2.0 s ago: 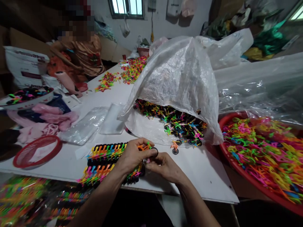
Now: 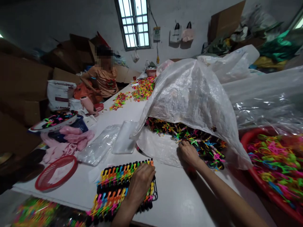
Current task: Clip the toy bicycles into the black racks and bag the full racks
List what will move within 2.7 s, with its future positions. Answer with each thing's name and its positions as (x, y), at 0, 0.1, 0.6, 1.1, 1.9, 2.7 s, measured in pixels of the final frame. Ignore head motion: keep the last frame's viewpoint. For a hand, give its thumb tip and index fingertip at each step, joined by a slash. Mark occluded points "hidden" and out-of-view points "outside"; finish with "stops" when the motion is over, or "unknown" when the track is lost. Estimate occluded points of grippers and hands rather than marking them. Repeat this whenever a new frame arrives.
green toy bicycle: (177, 137) (177, 138) (167, 164) (163, 169) (167, 171) (159, 197)
left hand: (154, 171)/(156, 173) (153, 170)/(156, 171) (153, 170)/(156, 172) (153, 168)/(154, 170) (154, 174)/(155, 174) (159, 202)/(161, 191)
right hand: (184, 150)/(180, 149) (185, 149)/(182, 148) (171, 165)/(167, 159) (170, 172)/(167, 166) (173, 166)/(173, 166) (160, 197)/(156, 194)

